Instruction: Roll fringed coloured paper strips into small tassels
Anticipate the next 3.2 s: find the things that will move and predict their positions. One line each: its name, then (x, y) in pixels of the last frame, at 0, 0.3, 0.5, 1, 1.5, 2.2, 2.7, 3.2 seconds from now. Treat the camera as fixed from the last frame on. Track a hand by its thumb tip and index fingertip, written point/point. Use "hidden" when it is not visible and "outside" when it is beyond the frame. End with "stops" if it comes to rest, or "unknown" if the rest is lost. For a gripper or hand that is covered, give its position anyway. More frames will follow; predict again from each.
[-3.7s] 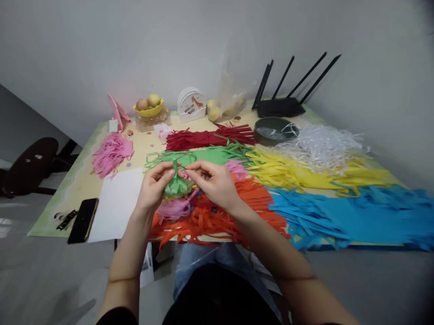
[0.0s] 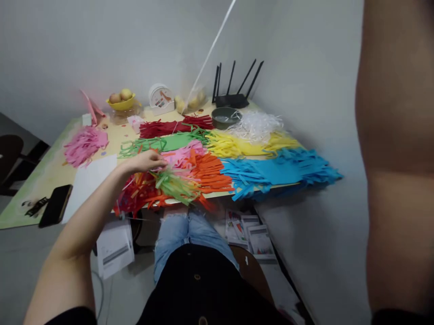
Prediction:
multicoloured tassel garland on white ribbon: (159, 188) (127, 175) (113, 175) (132, 167) (129, 167) (141, 137) (169, 144) (160, 175)

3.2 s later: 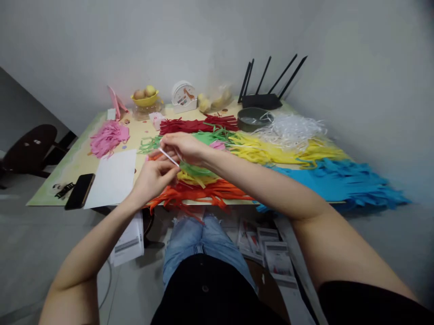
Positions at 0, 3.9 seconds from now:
multicoloured tassel garland on white ribbon: (183, 173) (112, 189)
left hand: (182, 171)/(178, 182) (119, 172)/(113, 167)

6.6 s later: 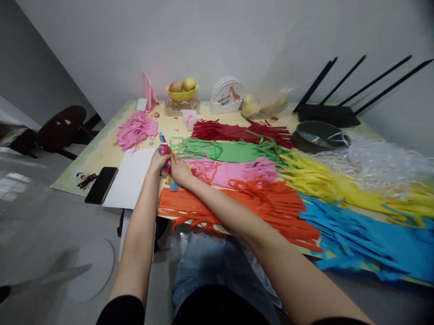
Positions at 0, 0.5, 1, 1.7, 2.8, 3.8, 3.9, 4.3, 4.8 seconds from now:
multicoloured tassel garland on white ribbon: (170, 164) (173, 166) (177, 159) stops
white printed packaging envelope: (125, 226) (125, 226) (134, 242) (228, 215) (239, 221) (219, 204) (224, 209) (232, 204) (235, 228)
left hand: (175, 150)/(169, 149) (115, 221)/(108, 222) (121, 244)/(115, 245) (193, 227)/(177, 209) (225, 204)/(212, 190) (191, 185)/(194, 198) (199, 188)/(200, 197) (212, 208)/(209, 218) (216, 203)/(203, 190)
right hand: (172, 168)/(171, 154) (172, 152)/(175, 141) (204, 170)/(204, 147) (252, 233)/(237, 223) (257, 222)/(253, 215) (264, 213)/(253, 214) (271, 212)/(260, 218) (268, 202)/(276, 184) (279, 202)/(278, 197)

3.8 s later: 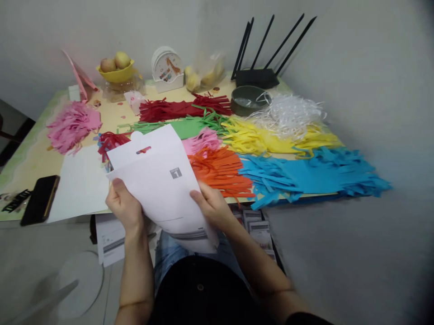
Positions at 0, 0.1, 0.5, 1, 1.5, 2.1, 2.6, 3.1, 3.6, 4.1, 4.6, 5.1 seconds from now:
white printed packaging envelope: (163, 188) (168, 191) (176, 184) (177, 206) (178, 208) (178, 211) (186, 233) (189, 243) (191, 243) (192, 244) (187, 235) (198, 234)
left hand: (118, 179)/(133, 190) (130, 180)/(141, 188) (153, 195)/(155, 204) (148, 189)/(137, 180) (145, 188)/(141, 195) (144, 188)/(138, 186) (145, 197)/(154, 195) (177, 201)/(175, 196) (177, 205)/(177, 198) (179, 202)/(176, 196) (173, 196)/(170, 196) (171, 191)/(166, 197)
right hand: (191, 186)/(188, 189) (197, 183)/(194, 190) (196, 175)/(204, 156) (202, 172)/(204, 168) (206, 173)/(208, 178) (203, 175)/(205, 172) (204, 182)/(197, 184) (198, 192)/(188, 196) (198, 191)/(188, 194) (182, 196)/(178, 190) (227, 201)/(221, 202) (209, 184)/(208, 194)

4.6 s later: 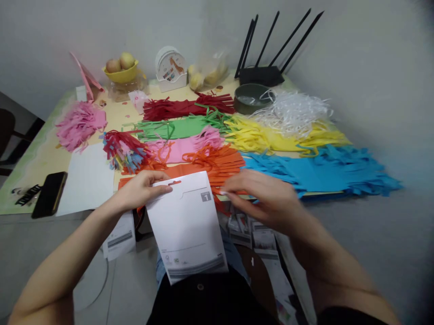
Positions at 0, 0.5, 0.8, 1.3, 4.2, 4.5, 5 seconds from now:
white printed packaging envelope: (188, 226) (197, 224) (185, 222) (182, 201) (194, 196) (185, 230) (190, 229)
left hand: (175, 190)/(172, 190) (173, 185)/(168, 191) (158, 180)/(160, 186) (137, 179)/(146, 170) unknown
right hand: (227, 194)/(222, 196) (210, 178)/(209, 188) (202, 176)/(201, 180) (197, 174)/(201, 168) (201, 169)/(193, 166) (181, 193)/(180, 189) (186, 187)/(190, 183)

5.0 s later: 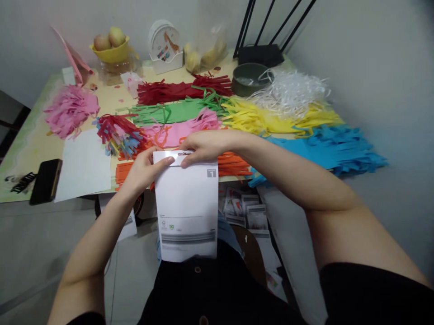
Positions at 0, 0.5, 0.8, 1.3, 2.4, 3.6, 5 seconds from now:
white printed packaging envelope: (187, 206) (187, 208) (171, 198) (100, 230) (103, 216) (95, 225) (97, 223)
left hand: (175, 159)/(166, 159) (176, 164)/(173, 164) (151, 160)/(156, 159) (90, 237)/(94, 226) (100, 209)/(106, 216) (89, 211)/(97, 215) (87, 210)/(96, 211)
right hand: (182, 167)/(186, 164) (186, 173)/(186, 173) (169, 164)/(182, 166) (125, 207)/(126, 218) (111, 189)/(108, 186) (83, 196)/(68, 198) (101, 184)/(96, 180)

